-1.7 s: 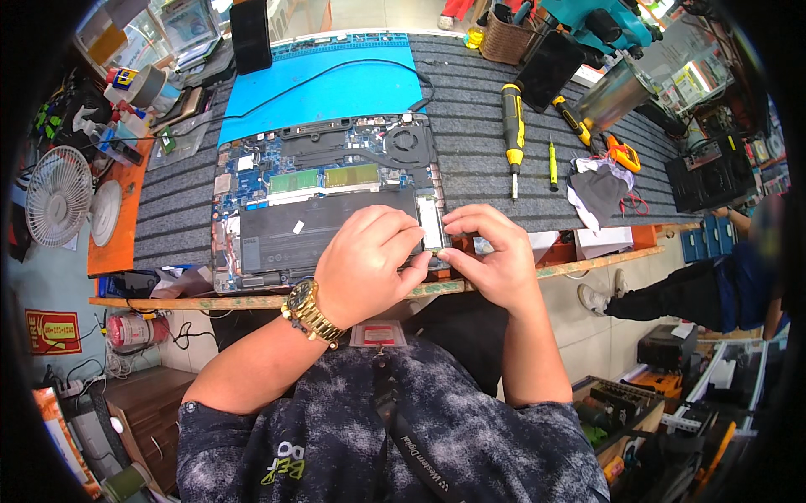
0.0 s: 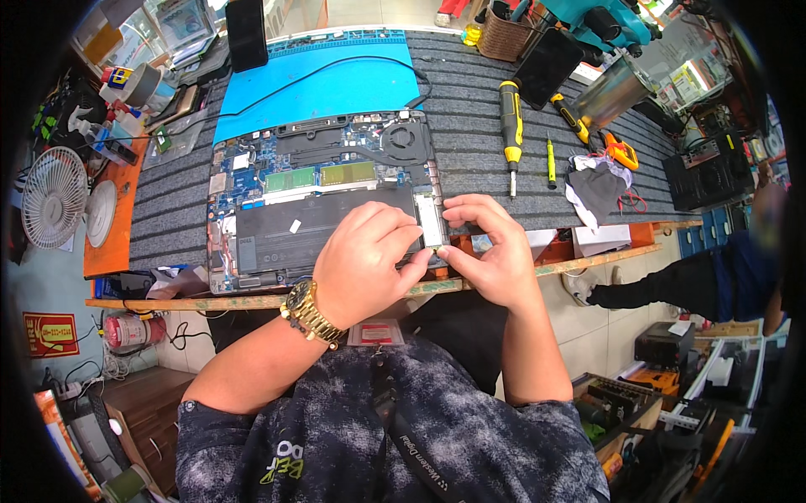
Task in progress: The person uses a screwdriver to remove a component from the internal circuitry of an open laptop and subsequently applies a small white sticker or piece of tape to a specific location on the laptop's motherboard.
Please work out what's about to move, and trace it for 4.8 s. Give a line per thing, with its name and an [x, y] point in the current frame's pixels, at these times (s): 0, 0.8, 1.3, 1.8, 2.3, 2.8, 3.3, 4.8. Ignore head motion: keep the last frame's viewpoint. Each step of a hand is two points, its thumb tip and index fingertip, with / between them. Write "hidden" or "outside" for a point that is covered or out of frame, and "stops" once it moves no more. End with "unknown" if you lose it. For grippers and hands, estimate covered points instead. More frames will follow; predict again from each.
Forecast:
yellow and black electric screwdriver: [511, 127] [511, 127] [511, 127] [511, 127] [511, 127] [512, 127] [567, 73] [573, 84]
left hand: [422, 252]/[417, 234] [414, 256]/[422, 240] [413, 256]/[423, 240] [411, 256]/[424, 237] [410, 265]/[424, 248] [421, 265]/[427, 250] [424, 265]/[428, 250] [423, 258]/[429, 246]
right hand: [445, 251]/[451, 218] [444, 251]/[447, 212] [444, 251]/[444, 202] [448, 252]/[446, 197] [442, 241]/[442, 196] [496, 126]/[526, 128] [541, 74]/[552, 74] [565, 76]/[568, 73]

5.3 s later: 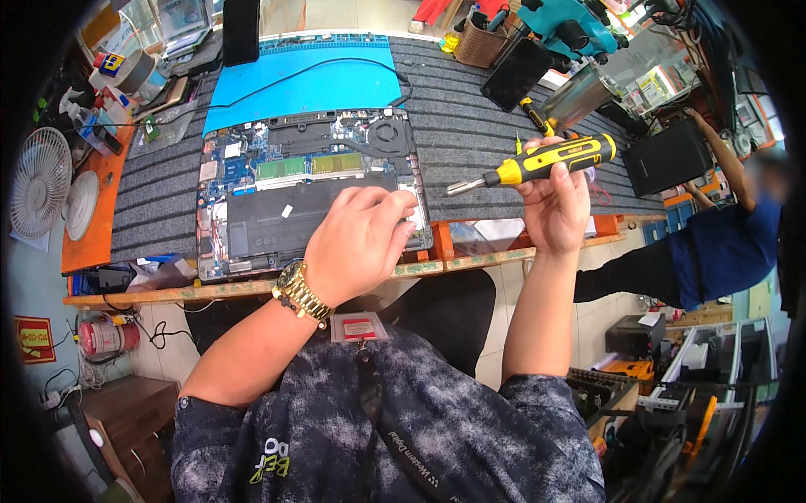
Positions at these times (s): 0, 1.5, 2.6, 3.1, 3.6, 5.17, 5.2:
yellow and black electric screwdriver: [544, 161] [525, 196] [526, 199] [538, 201] [513, 194] [496, 188] [496, 189]
left hand: [405, 227]/[409, 205] [401, 220]/[406, 212] [401, 221]/[407, 213] [389, 237]/[410, 227] stops
right hand: [560, 167]/[550, 138] [522, 204]/[525, 170] [523, 210]/[527, 173] [512, 224]/[530, 179] [478, 222]/[494, 175] [457, 235]/[465, 179] [458, 235]/[466, 179]

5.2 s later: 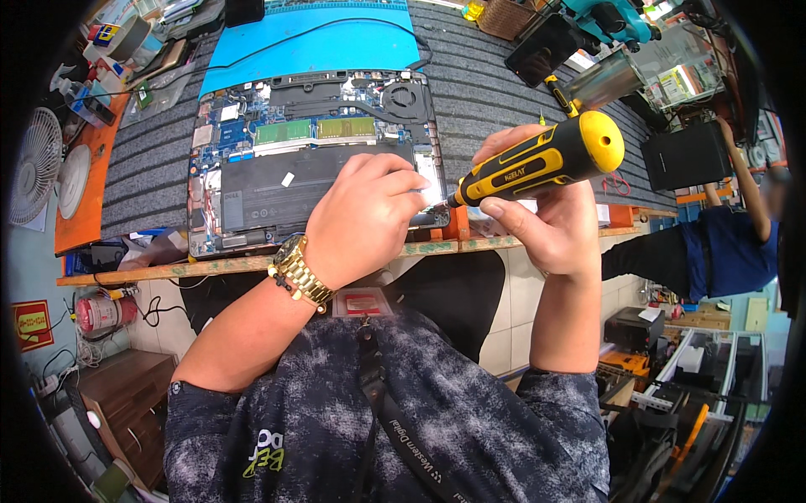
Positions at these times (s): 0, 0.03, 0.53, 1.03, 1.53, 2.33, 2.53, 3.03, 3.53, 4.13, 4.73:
yellow and black electric screwdriver: [531, 163] [531, 164] [529, 161] [529, 160] [593, 178] [509, 107] stops
left hand: [402, 208]/[420, 201] [401, 208]/[420, 201] [400, 205]/[420, 196] [399, 204]/[421, 196] [400, 202]/[428, 193] [315, 252]/[342, 239] [269, 271]/[285, 259] [192, 190]/[191, 181] [214, 174]/[208, 177] stops
right hand: [480, 211]/[493, 149] [480, 211]/[494, 149] [477, 211]/[493, 145] [478, 208]/[488, 147] [566, 195]/[586, 146] [493, 104]/[513, 95] [501, 110]/[522, 98] [466, 178]/[479, 152] stops

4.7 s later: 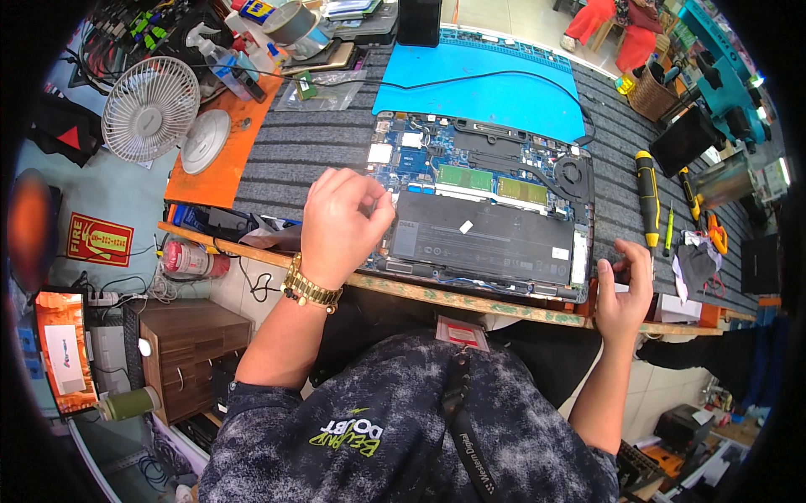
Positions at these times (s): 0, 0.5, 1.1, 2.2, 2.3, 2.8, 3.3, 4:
open laptop with exposed circuitry: [487, 206] [487, 206] [487, 206] [487, 206] [487, 206] [487, 206] [483, 206] [477, 230]
left hand: [381, 196]/[372, 200] [381, 195]/[374, 200] [385, 192]/[385, 188] [385, 186]/[379, 180] [386, 185]/[381, 180] [356, 192]/[353, 176] [384, 276]/[349, 212] [373, 304]/[345, 240]

